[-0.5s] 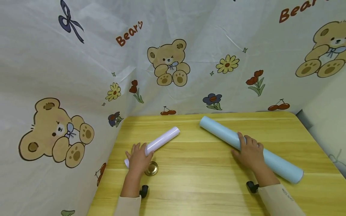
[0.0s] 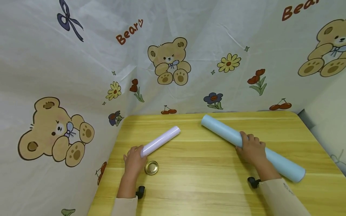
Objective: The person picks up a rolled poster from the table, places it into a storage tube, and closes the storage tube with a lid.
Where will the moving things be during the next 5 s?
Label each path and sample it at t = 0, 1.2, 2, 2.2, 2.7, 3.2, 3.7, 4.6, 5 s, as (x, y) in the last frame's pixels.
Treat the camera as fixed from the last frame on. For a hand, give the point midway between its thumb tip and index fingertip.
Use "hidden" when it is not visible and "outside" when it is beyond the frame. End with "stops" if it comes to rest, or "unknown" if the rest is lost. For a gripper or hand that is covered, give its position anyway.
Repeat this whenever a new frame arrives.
lilac rolled poster: (154, 146) (160, 144) (161, 142) (162, 144) (161, 144) (161, 144) (162, 143) (165, 145) (167, 146)
light blue storage tube: (251, 148) (251, 148) (255, 145) (256, 145) (258, 145) (259, 143) (259, 142) (257, 144) (256, 144)
left hand: (146, 152) (143, 155) (139, 148) (139, 147) (135, 146) (132, 145) (132, 144) (136, 144) (136, 144)
right hand: (241, 140) (243, 145) (246, 143) (247, 143) (248, 144) stops

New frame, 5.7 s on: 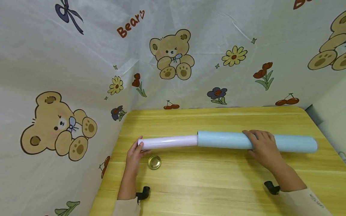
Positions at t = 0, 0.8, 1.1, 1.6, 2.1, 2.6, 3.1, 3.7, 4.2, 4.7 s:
lilac rolled poster: (173, 142) (176, 143) (178, 143) (180, 143) (180, 143) (183, 143) (184, 143) (182, 143) (181, 144) (179, 145)
light blue storage tube: (258, 142) (255, 144) (254, 144) (253, 144) (251, 144) (249, 143) (248, 144) (247, 144) stops
left hand: (144, 140) (147, 141) (148, 141) (150, 141) (151, 142) (153, 142) (156, 142) (157, 142) stops
right hand: (249, 143) (246, 145) (246, 145) (245, 146) (243, 145) (241, 145) (241, 145) (240, 145) stops

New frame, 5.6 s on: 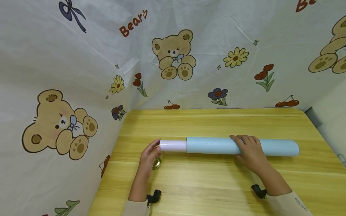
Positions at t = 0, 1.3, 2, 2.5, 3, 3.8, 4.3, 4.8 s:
light blue storage tube: (243, 146) (241, 147) (239, 146) (238, 147) (237, 147) (236, 147) stops
left hand: (162, 144) (168, 146) (171, 147) (173, 147) (175, 148) (179, 149) stops

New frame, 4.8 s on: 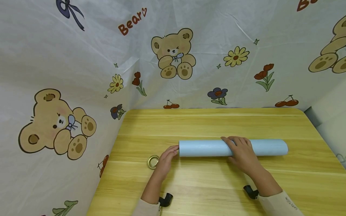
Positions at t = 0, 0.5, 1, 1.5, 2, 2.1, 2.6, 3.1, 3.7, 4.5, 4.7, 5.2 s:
light blue storage tube: (234, 148) (234, 148) (236, 148) (237, 148) (237, 149) (236, 149) (235, 149) (233, 150) (229, 149) (228, 151) (226, 152) (225, 153)
round gold metal lid: (154, 162) (154, 162) (155, 161) (155, 160) (155, 159) (155, 159) (157, 153) (165, 152) (170, 149) (171, 149) (171, 150) hidden
left hand: (181, 149) (179, 148) (167, 149) (163, 158) (162, 158) (162, 158) (165, 149) (168, 145) (173, 143) (176, 143) (176, 143) (184, 146)

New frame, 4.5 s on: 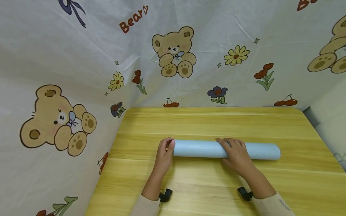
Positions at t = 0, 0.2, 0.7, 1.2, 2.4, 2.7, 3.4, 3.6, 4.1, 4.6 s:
light blue storage tube: (227, 149) (226, 150) (224, 152) (223, 153) (219, 153) (216, 150) (208, 147) stops
round gold metal lid: (171, 147) (171, 148) hidden hidden (166, 148) (162, 147) hidden hidden hidden hidden
left hand: (176, 141) (176, 141) (183, 144) (182, 145) (177, 145) (173, 143) (166, 141) (164, 140) (165, 143) (162, 143)
right hand: (223, 149) (221, 150) (220, 151) (218, 152) (214, 153) (219, 151) (255, 140) (255, 142) unknown

